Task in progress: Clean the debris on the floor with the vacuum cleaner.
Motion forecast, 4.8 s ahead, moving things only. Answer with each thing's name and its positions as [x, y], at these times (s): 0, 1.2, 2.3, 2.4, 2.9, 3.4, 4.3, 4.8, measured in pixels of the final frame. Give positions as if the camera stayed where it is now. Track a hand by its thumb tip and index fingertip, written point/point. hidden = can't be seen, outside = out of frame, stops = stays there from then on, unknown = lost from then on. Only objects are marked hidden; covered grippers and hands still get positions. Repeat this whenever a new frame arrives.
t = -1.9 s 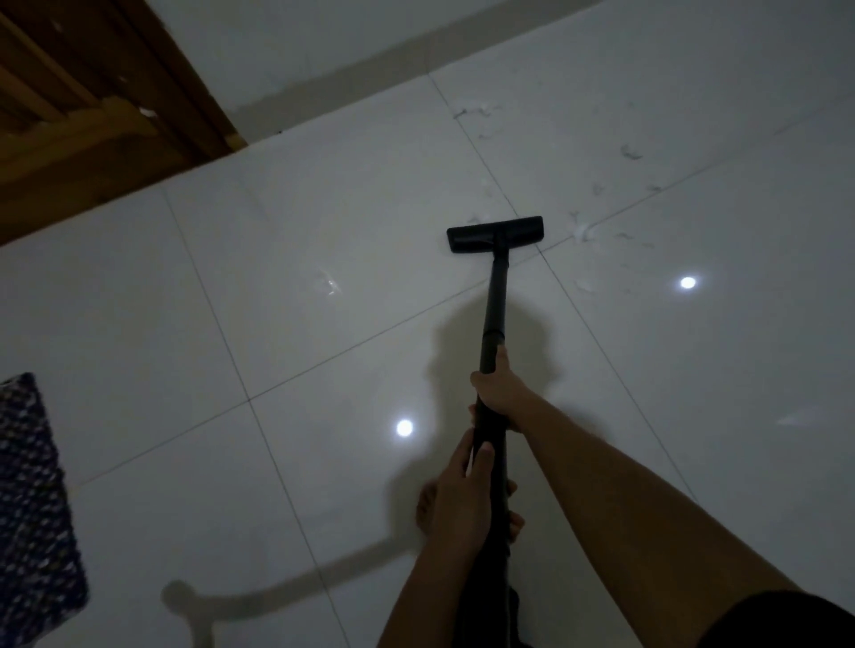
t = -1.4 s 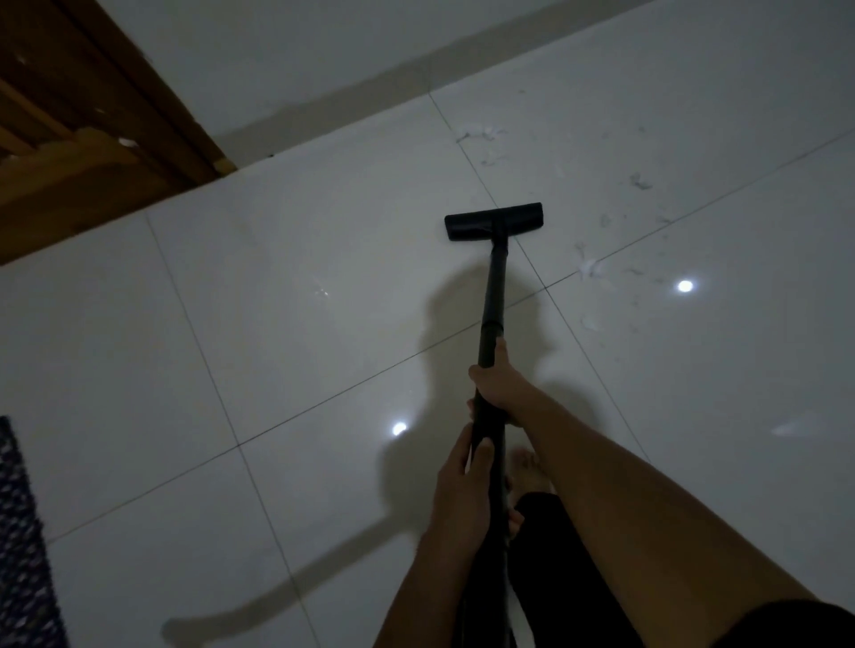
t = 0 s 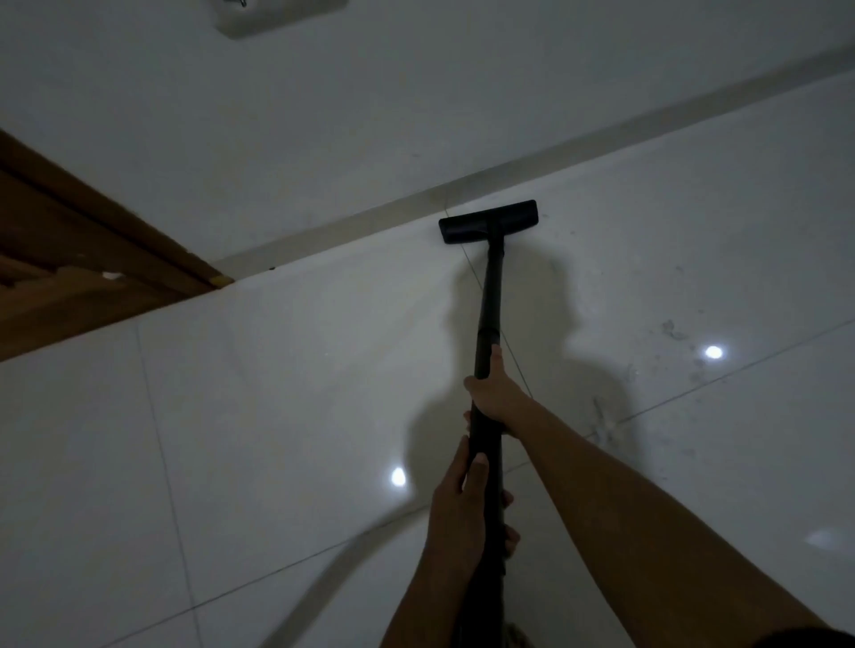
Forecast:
black vacuum wand with hose and floor nozzle: [486, 347] [629, 370] [656, 552] [662, 574] outside outside outside outside
left hand: [488, 456]/[475, 423] [651, 483]/[643, 452] outside outside outside outside outside outside
right hand: [467, 381]/[494, 341] [596, 396]/[617, 359] [610, 560]/[640, 508] [616, 579]/[646, 526] outside/[687, 630] outside outside outside

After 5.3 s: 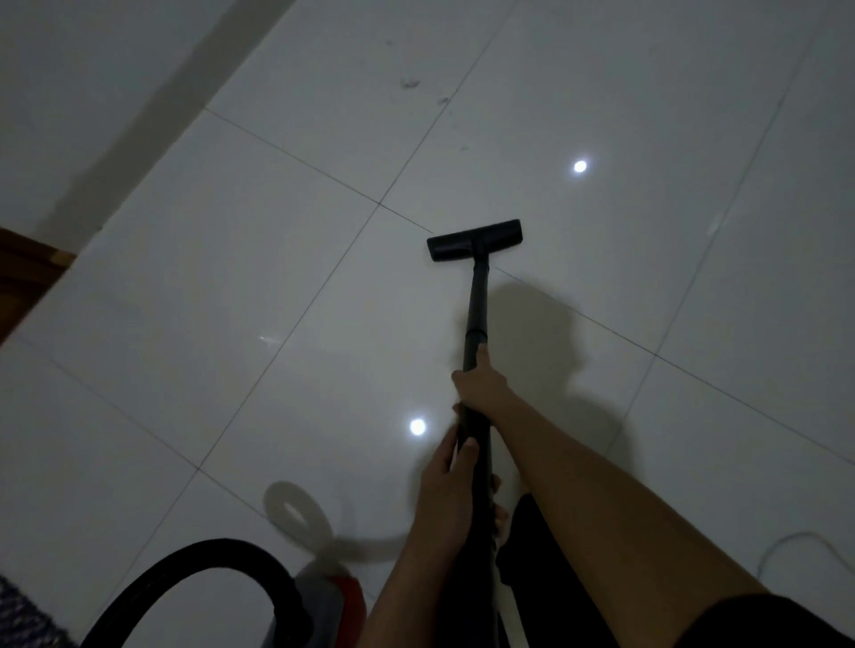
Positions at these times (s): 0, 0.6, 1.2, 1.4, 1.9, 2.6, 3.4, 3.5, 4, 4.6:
black vacuum wand with hose and floor nozzle: [474, 349] [495, 227] [454, 141] [438, 123] [422, 69] [389, 22] [413, 7] [416, 5] [420, 20] [368, 43]
left hand: [476, 440]/[483, 412] [514, 287]/[517, 276] [459, 182]/[460, 175] [441, 162]/[442, 154] [439, 95]/[437, 76] [409, 34]/[405, 40] [415, 18]/[415, 20] [419, 17]/[420, 13] [414, 20]/[412, 39] [356, 65]/[340, 67]
right hand: [458, 377]/[475, 347] [483, 261]/[500, 233] [445, 181]/[463, 154] [430, 169]/[449, 143] [424, 119]/[433, 93] [391, 67]/[395, 46] [410, 42]/[422, 23] [414, 41]/[427, 23] [418, 47]/[432, 32] [372, 48]/[359, 38]

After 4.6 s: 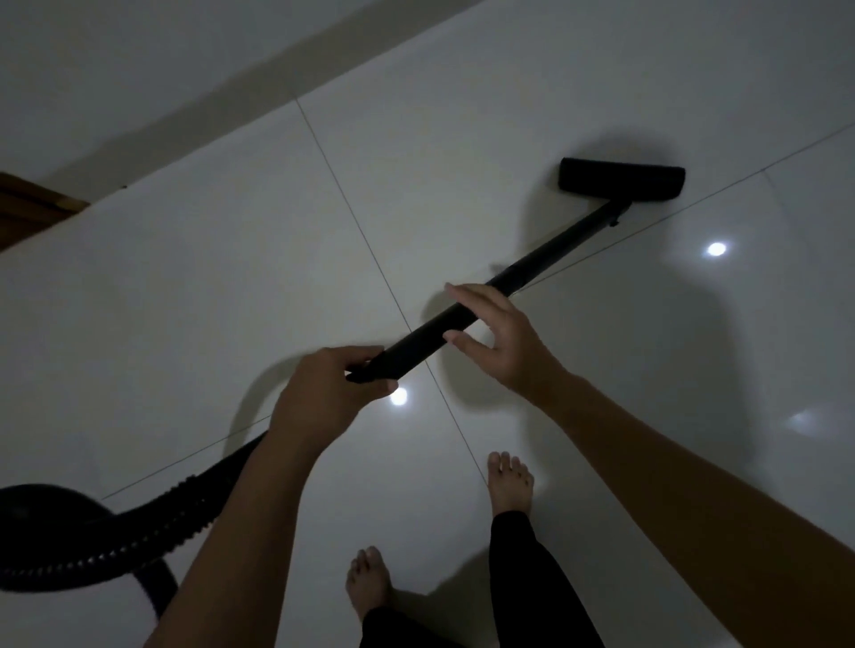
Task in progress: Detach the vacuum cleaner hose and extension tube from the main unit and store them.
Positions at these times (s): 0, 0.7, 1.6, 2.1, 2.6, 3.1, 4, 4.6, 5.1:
black vacuum wand with hose and floor nozzle: [448, 325] [365, 350] [162, 497] outside outside outside outside outside outside
left hand: [398, 381]/[387, 343] [327, 368]/[315, 337] [98, 510]/outside outside outside outside outside outside outside
right hand: [449, 332]/[449, 288] [371, 359]/[356, 334] [193, 498]/[190, 462] outside outside outside outside outside outside

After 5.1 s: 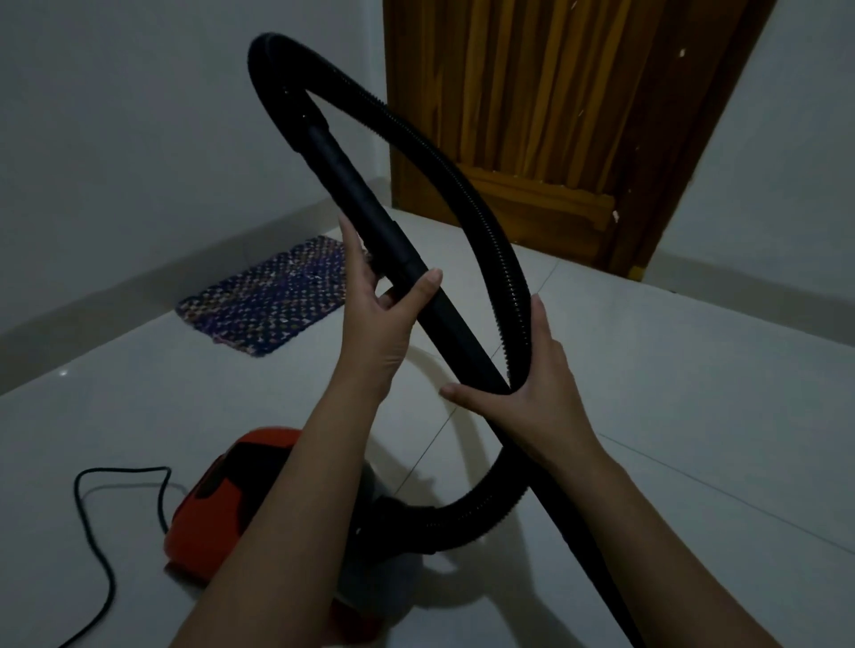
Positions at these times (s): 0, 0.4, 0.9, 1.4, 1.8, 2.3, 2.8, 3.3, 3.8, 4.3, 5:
black vacuum wand with hose and floor nozzle: [465, 358] [431, 360] [403, 348] [401, 345] [399, 344] [400, 343] [403, 343] [406, 343] [407, 345] [413, 348] [376, 215]
red and black vacuum canister: [294, 524] [294, 524] [294, 524] [294, 524] [294, 524] [294, 524] [294, 524] [294, 524] [294, 524] [325, 537] [265, 507]
left hand: [439, 276]/[348, 208] [394, 292]/[295, 239] [360, 301]/[253, 269] [168, 453]/[171, 453] [211, 476]/[203, 476] [234, 490]/[221, 491] [238, 487]/[230, 491] [232, 489]/[223, 494] [235, 501]/[241, 509] [350, 481]/[348, 442] [256, 471]/[277, 425]
right hand: [443, 388]/[534, 288] [410, 377]/[460, 289] [393, 368]/[427, 290] [394, 368]/[422, 290] [390, 366]/[418, 290] [387, 361]/[418, 284] [387, 360]/[418, 283] [388, 360]/[418, 283] [391, 361]/[421, 285] [397, 364]/[430, 289] [344, 228]/[408, 165]

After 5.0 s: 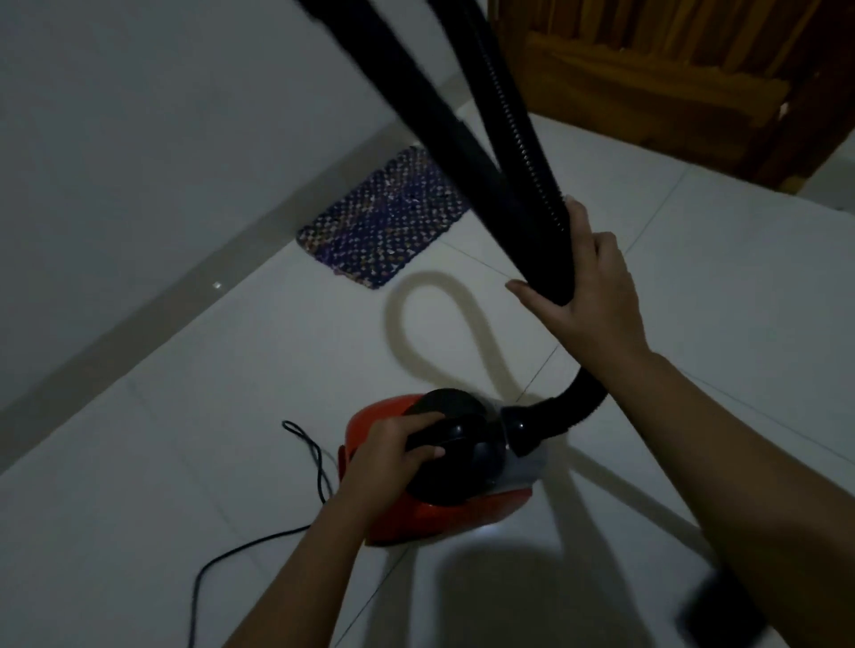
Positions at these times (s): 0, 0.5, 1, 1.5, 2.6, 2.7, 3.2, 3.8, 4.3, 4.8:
black vacuum wand with hose and floor nozzle: [534, 254] hidden hidden outside [346, 13] [347, 19] [340, 19] [325, 34] [331, 39] [336, 53]
red and black vacuum canister: [441, 468] hidden hidden outside [337, 110] [337, 113] [334, 119] stops
left hand: [438, 451]/[443, 412] outside outside outside [326, 139]/[321, 133] [327, 143]/[323, 136] [328, 146]/[325, 140] [328, 147]/[317, 139] [327, 147]/[317, 138] [325, 141]/[312, 136]

